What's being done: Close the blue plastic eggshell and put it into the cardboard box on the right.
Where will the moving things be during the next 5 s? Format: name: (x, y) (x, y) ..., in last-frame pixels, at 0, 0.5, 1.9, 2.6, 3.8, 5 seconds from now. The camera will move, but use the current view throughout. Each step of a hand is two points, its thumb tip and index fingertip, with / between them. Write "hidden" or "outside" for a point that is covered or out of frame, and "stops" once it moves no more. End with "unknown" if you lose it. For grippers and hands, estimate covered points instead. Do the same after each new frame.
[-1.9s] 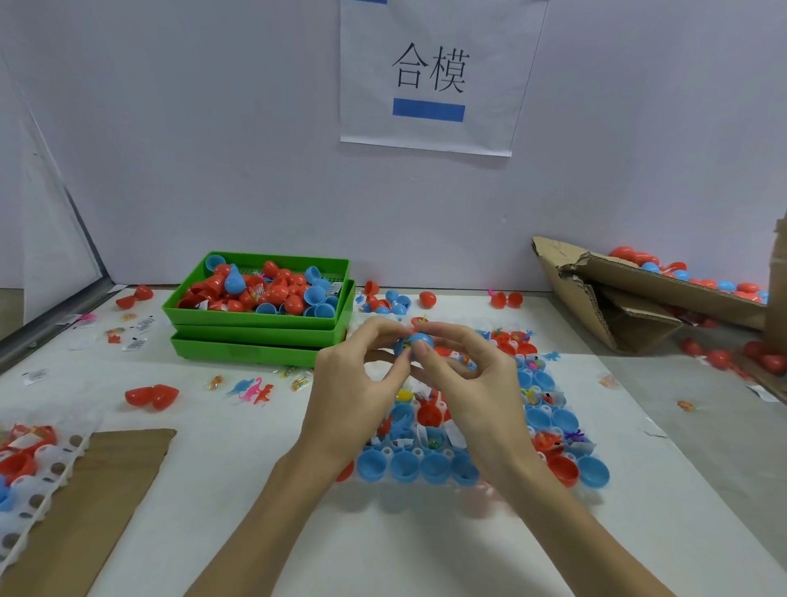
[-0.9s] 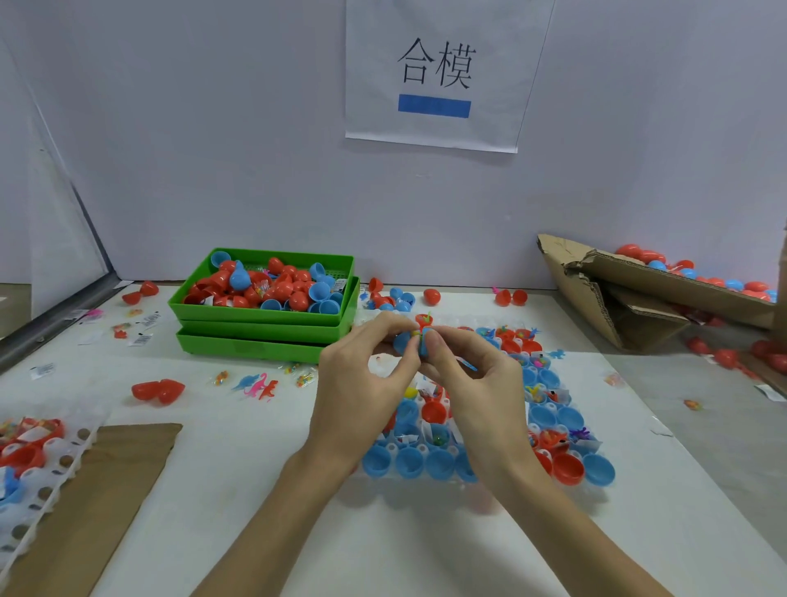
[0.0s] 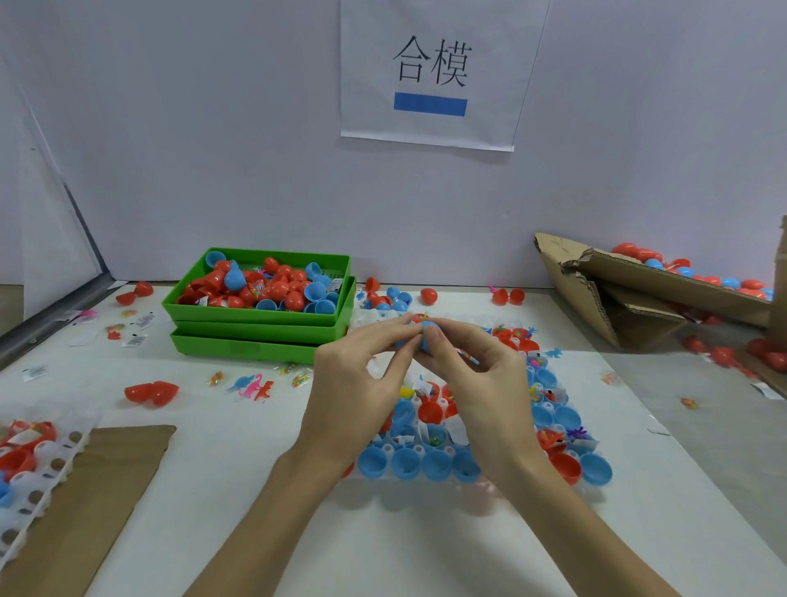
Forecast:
blue plastic eggshell: (419, 337) (412, 337) (406, 340) (410, 353) (418, 334) (419, 344)
left hand: (416, 342)/(418, 315) (413, 333)/(412, 312) (415, 356)/(415, 311) (405, 373)/(404, 335) (427, 339)/(429, 327) (414, 317)/(409, 315)
right hand: (431, 329)/(426, 317) (426, 332)/(420, 321) (417, 339)/(385, 338) (424, 350)/(390, 350) (439, 317)/(390, 329) (408, 359)/(416, 316)

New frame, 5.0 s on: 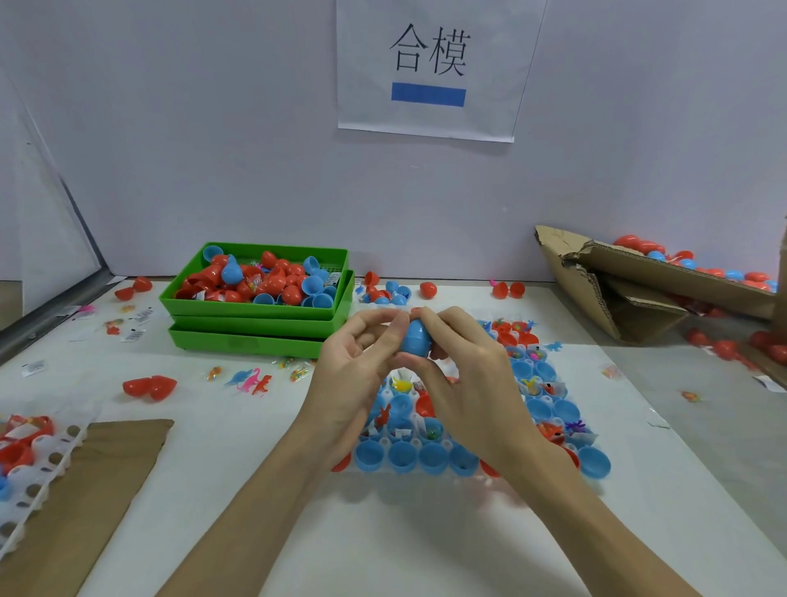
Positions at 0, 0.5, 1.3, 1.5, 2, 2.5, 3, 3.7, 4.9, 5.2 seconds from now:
blue plastic eggshell: (416, 337) (459, 292) hidden hidden hidden hidden hidden hidden hidden hidden
blue plastic eggshell: hidden hidden hidden hidden (480, 365) (480, 365) (453, 364) (414, 362) (427, 330) (432, 328)
left hand: (410, 310)/(406, 308) (374, 301)/(391, 303) (337, 294)/(369, 318) (336, 294)/(367, 319) (331, 294)/(361, 321) (335, 295)/(367, 325) (335, 296)/(367, 326) (408, 344)/(407, 328) (416, 341)/(414, 318) (420, 344)/(423, 317)
right hand: (404, 352)/(413, 309) (455, 298)/(460, 281) (448, 322)/(444, 322) (456, 319)/(442, 321) (518, 322)/(505, 315) (498, 330)/(487, 327) (461, 364)/(470, 368) (424, 370)/(418, 365) (429, 335)/(430, 313) (434, 332)/(431, 307)

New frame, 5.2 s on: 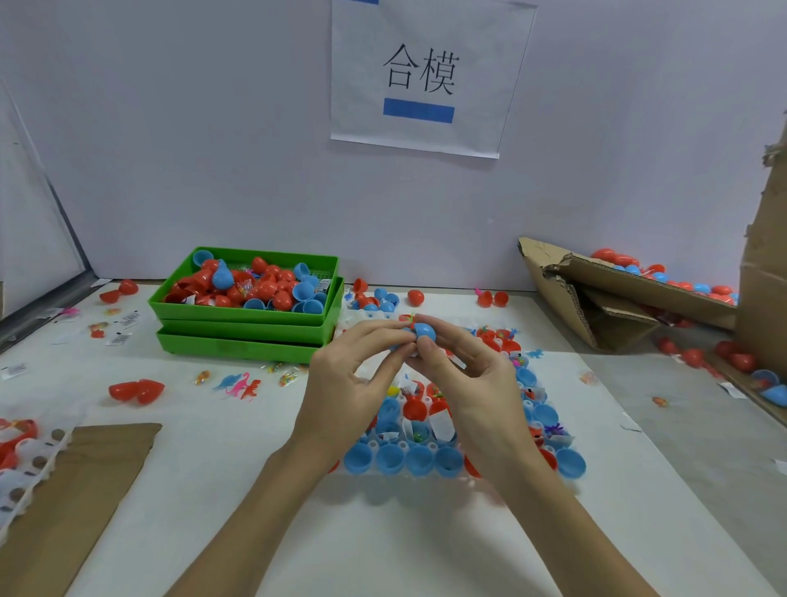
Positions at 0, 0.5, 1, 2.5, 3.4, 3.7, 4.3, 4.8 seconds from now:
blue plastic eggshell: (419, 335) (403, 343) (408, 343) (420, 337) (425, 340) (421, 346) (418, 347) (409, 346)
left hand: (409, 350)/(412, 324) (405, 352)/(408, 332) (410, 347)/(410, 332) (403, 342)/(410, 313) (402, 338)/(411, 325) (405, 343)/(412, 330) (404, 334)/(411, 332) (423, 341)/(418, 332)
right hand: (422, 338)/(420, 314) (412, 342)/(408, 320) (414, 341)/(413, 324) (416, 350)/(420, 316) (415, 350)/(426, 326) (411, 352)/(420, 332) (416, 345)/(419, 339) (406, 354)/(418, 338)

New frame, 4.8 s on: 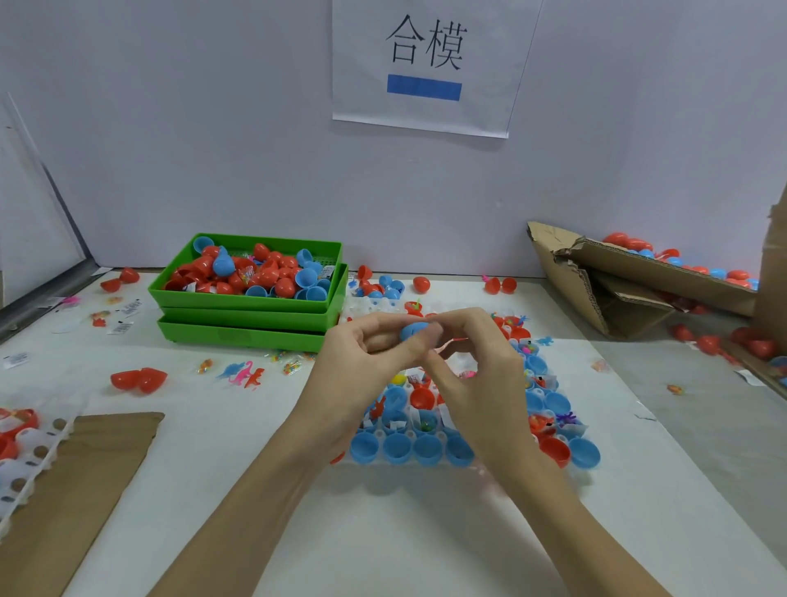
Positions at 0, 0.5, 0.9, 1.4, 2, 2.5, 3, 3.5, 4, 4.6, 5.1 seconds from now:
blue plastic eggshell: (416, 334) (404, 324) (410, 319) (423, 331) (423, 328) (429, 330) (425, 336) (425, 339) (428, 332) (495, 253) (574, 247)
left hand: (431, 328)/(425, 319) (421, 340)/(409, 304) (420, 339)/(420, 288) (433, 349)/(435, 307) (429, 346)/(430, 298) (424, 340)/(435, 301) (409, 321)/(419, 312) (412, 322)/(416, 319) (407, 313)/(430, 314) (354, 296)/(391, 319) (346, 300)/(386, 331)
right hand: (414, 341)/(426, 324) (418, 348)/(411, 312) (427, 325)/(395, 313) (437, 330)/(396, 325) (436, 326)/(411, 317) (431, 325)/(423, 303) (408, 351)/(420, 306) (408, 357)/(424, 312) (418, 346)/(420, 310) (499, 255)/(480, 254) (525, 234)/(510, 235)

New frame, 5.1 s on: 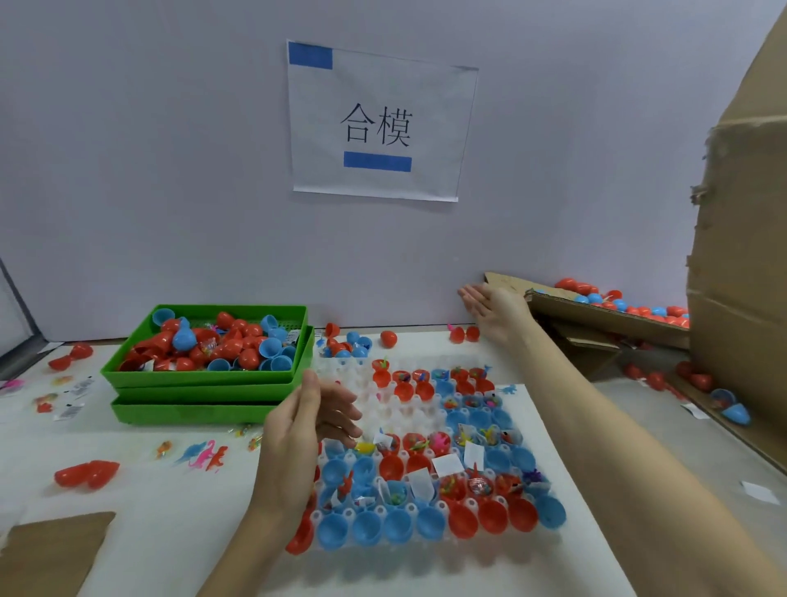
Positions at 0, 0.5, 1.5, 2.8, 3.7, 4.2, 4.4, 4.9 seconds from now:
blue plastic eggshell: (521, 312) (580, 302) stops
blue plastic eggshell: (467, 418) (467, 418) (467, 418) (392, 400) (386, 409) (386, 404) stops
left hand: (308, 378)/(350, 403) (296, 372)/(339, 400) (289, 372)/(332, 403) (379, 414)/(373, 394) (385, 420)/(389, 399) (382, 418)/(384, 393) stops
right hand: (480, 291)/(468, 290) (412, 352)/(404, 356) (489, 414)/(471, 417) (416, 414)/(410, 411) (397, 403)/(395, 391) (394, 399)/(388, 387) stops

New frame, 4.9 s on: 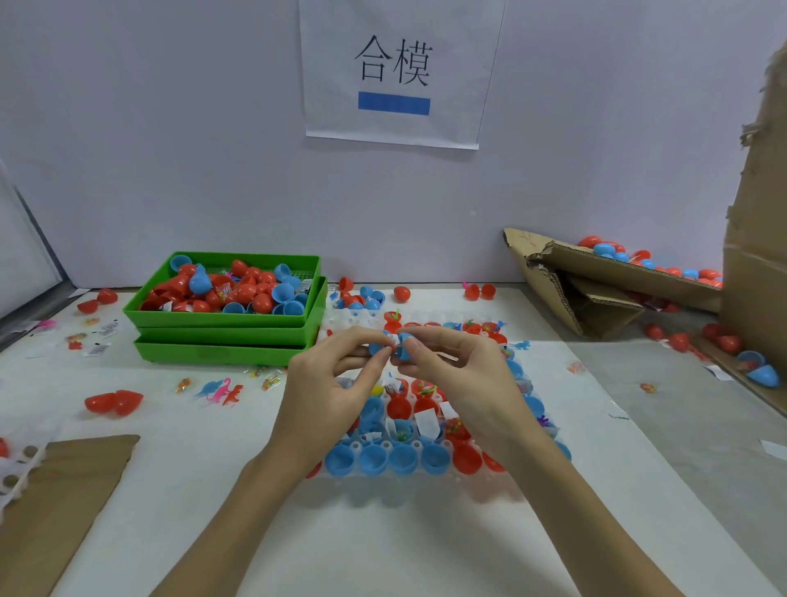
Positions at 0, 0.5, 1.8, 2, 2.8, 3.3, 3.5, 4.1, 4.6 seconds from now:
blue plastic eggshell: (392, 347) (392, 349) (383, 346) (381, 331) (388, 331) (396, 334) (395, 336) (402, 336) (406, 351)
left hand: (387, 353)/(389, 338) (395, 355)/(393, 345) (397, 360)/(384, 314) (393, 347)/(373, 296) (395, 339)/(395, 307) (401, 346)/(406, 311) (401, 346)/(406, 314) (391, 344)/(407, 306) (391, 348)/(400, 337)
right hand: (406, 336)/(400, 325) (404, 335)/(400, 332) (393, 344)/(389, 325) (396, 337)/(386, 324) (395, 338)/(367, 330) (409, 321)/(370, 331) (411, 323)/(370, 338) (396, 334)/(384, 321) (387, 363)/(397, 313)

